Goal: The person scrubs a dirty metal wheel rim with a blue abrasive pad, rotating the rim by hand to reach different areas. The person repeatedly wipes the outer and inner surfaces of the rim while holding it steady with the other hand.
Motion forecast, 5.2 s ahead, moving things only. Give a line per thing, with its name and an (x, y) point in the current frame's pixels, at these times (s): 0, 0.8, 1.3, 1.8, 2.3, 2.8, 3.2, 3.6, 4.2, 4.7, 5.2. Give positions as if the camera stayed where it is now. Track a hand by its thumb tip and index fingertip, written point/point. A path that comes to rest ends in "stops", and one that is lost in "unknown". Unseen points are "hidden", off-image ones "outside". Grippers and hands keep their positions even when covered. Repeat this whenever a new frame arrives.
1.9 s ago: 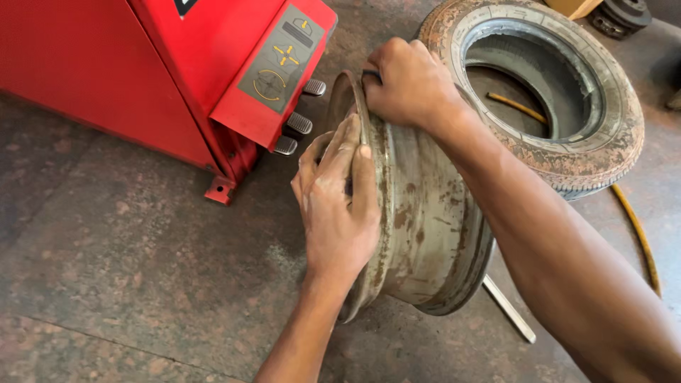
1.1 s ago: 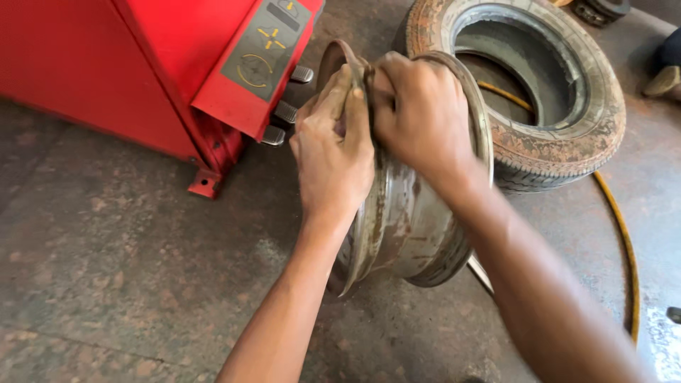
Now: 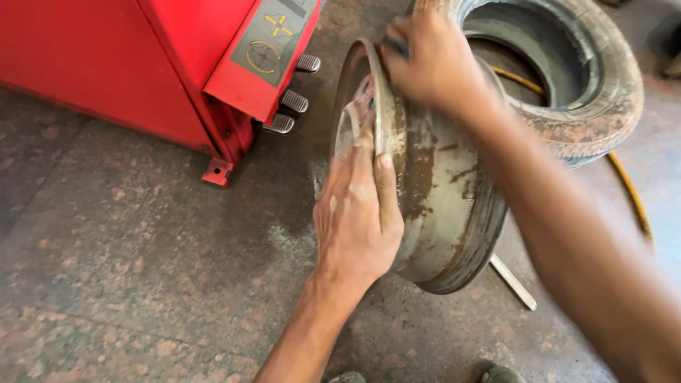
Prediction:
rusty metal wheel rim: (417, 170) (407, 155) (412, 134) (414, 144) (414, 138) (416, 138) (414, 143) (422, 138) (416, 137) (419, 121) (418, 122)
left hand: (386, 155)/(368, 117) (370, 110)/(360, 70) (375, 73)/(364, 39) (377, 78)/(365, 44) (375, 71)/(364, 37) (377, 65)/(366, 26) (377, 71)/(366, 38) (381, 78)/(371, 42) (374, 68)/(365, 38) (370, 36)/(362, 12) (373, 38)/(365, 16)
right hand: (383, 44)/(392, 31) (391, 72)/(395, 67) (405, 163)/(402, 134) (408, 55)/(408, 54) (418, 117)/(408, 99) (422, 72)/(428, 71) (420, 64)/(424, 67) (409, 77)/(405, 65) (402, 47)/(404, 59) (408, 126)/(401, 101) (404, 89)/(394, 60)

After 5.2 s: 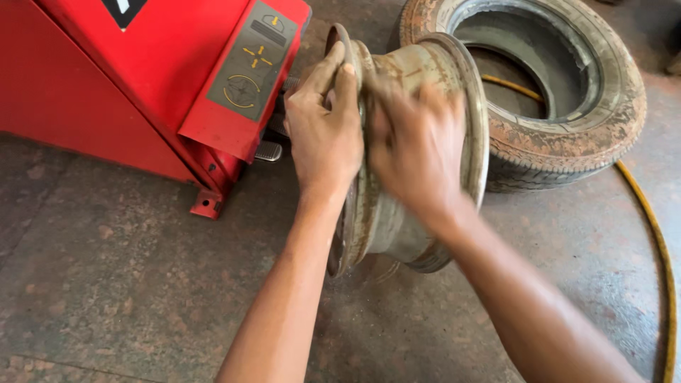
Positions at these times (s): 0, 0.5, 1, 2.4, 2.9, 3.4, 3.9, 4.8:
rusty metal wheel rim: (404, 149) (402, 148) (402, 155) (409, 164) (409, 166) (406, 157) (412, 155) (414, 177)
blue abrasive pad: hidden hidden hidden (416, 189) (404, 129) (400, 229) (390, 255) hidden
left hand: (348, 68)/(340, 44) (348, 72)/(342, 48) (351, 77)/(342, 52) (366, 94)/(339, 56) (362, 96)/(339, 58) (351, 77)/(333, 41) (348, 64)/(328, 33) (349, 97)/(339, 57)
right hand: (388, 115)/(375, 85) (388, 143)/(376, 111) (375, 48)/(376, 34) (394, 172)/(405, 188) (388, 131)/(404, 146) (378, 206)/(389, 216) (381, 236)/(381, 219) (376, 108)/(370, 102)

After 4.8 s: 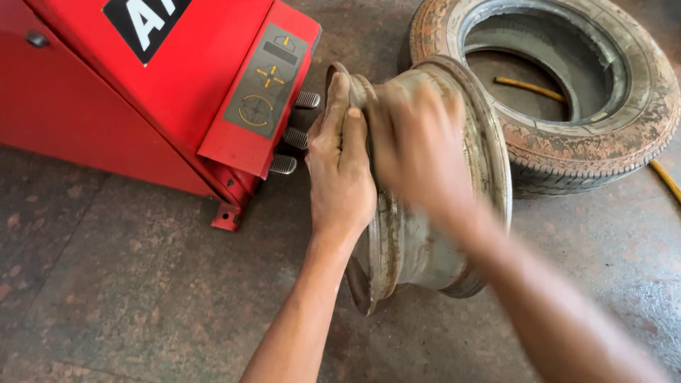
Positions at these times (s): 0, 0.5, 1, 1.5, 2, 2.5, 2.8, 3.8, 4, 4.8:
rusty metal wheel rim: (420, 183) (421, 167) (413, 153) (415, 181) (414, 178) (409, 167) (409, 167) (410, 172) (410, 161) (409, 177)
left hand: (352, 110)/(342, 72) (353, 89)/(341, 55) (379, 239)/(365, 227) (368, 178)/(340, 143) (351, 119)/(331, 76) (347, 95)/(332, 58) (346, 88)/(331, 55) (342, 77)/(331, 52) (350, 77)/(331, 44) (359, 98)/(338, 62)
right hand: (381, 117)/(376, 111) (402, 216)/(388, 200) (362, 49)/(371, 42) (372, 96)/(362, 87) (404, 166)/(388, 150) (397, 166)/(385, 155) (398, 167)/(385, 152) (410, 104)/(415, 107) (404, 149)/(410, 151) (414, 105)/(425, 116)

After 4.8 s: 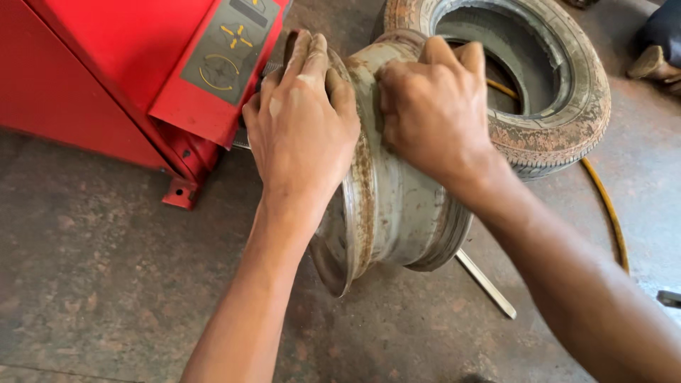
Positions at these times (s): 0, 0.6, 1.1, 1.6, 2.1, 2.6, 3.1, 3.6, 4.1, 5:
rusty metal wheel rim: (383, 168) (385, 160) (388, 171) (380, 165) (385, 171) (387, 170) (374, 167) (375, 159) (370, 161) (365, 157)
blue abrasive pad: hidden hidden hidden (408, 158) (399, 104) (390, 53) (409, 112) (422, 142) (423, 101) (423, 77)
left hand: (336, 81)/(315, 39) (342, 88)/(320, 44) (339, 83)/(319, 44) (333, 82)/(305, 42) (338, 84)/(317, 46) (341, 113)/(324, 59) (388, 142)/(388, 89) (468, 181)/(409, 128) (439, 138)/(406, 104) (435, 109)/(408, 84)
right hand: (392, 95)/(402, 107) (407, 116)/(403, 122) (380, 50)/(380, 48) (408, 200)/(407, 154) (411, 133)/(402, 102) (412, 32)/(418, 58) (506, 40)/(421, 61) outside/(397, 10) outside/(390, 23) outside/(384, 24)

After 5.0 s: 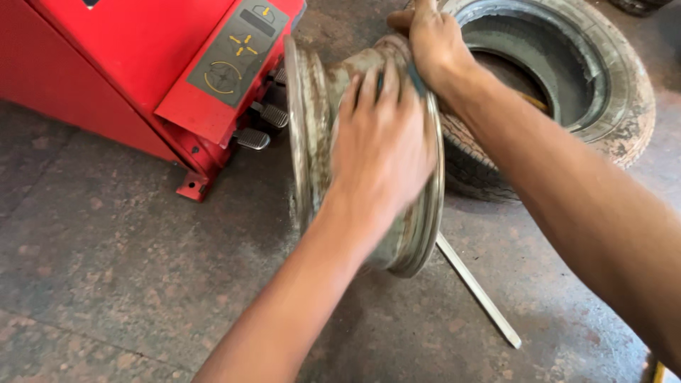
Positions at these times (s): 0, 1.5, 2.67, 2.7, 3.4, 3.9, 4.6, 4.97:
rusty metal wheel rim: (366, 157) (369, 157) (364, 173) (365, 173) (363, 175) (360, 178) (371, 162) (371, 160)
blue abrasive pad: (413, 81) hidden (374, 187) (371, 177) (379, 165) (374, 100) (364, 195) (360, 190)
left hand: (422, 114)/(400, 87) (405, 107)/(380, 72) (319, 98)/(299, 82) (320, 97)/(300, 81) (326, 82)/(303, 69) (323, 80)/(307, 68) (309, 50)/(317, 71) (310, 36)/(318, 65)
right hand: outside/(393, 25) (374, 8)/(371, 34) (339, 219)/(371, 155) (340, 212)/(372, 151) (354, 196)/(396, 140) (357, 123)/(379, 89) (316, 225)/(347, 167) (316, 216)/(342, 158)

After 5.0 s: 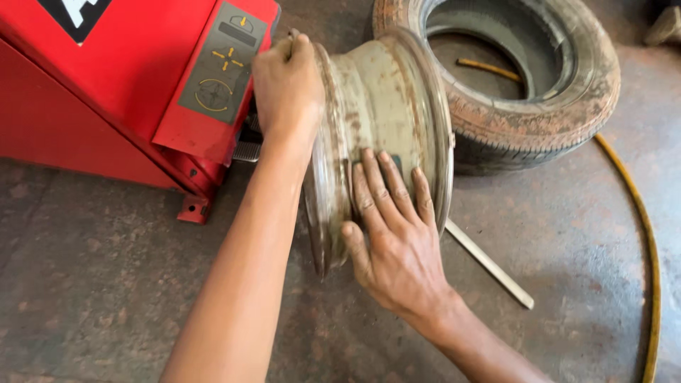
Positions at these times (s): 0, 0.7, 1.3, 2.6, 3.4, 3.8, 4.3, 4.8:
rusty metal wheel rim: (375, 147) (383, 146) (383, 168) (384, 184) (383, 184) (390, 162) (387, 161) (383, 160)
blue abrasive pad: (379, 173) hidden hidden hidden hidden (375, 197) (371, 187) (368, 184)
left hand: (300, 31)/(309, 59) (308, 40)/(322, 67) (317, 83)/(317, 75) (321, 130)/(314, 109) (325, 137)/(317, 116) (321, 88)/(322, 89) (318, 101)/(314, 85) (311, 86)/(317, 95)
right hand: (341, 204)/(355, 145) (358, 137)/(359, 133) (339, 60)/(356, 82) (363, 162)/(357, 145) (334, 91)/(350, 101) (367, 194)/(371, 170) (363, 169)/(359, 155) (360, 167)/(357, 150)

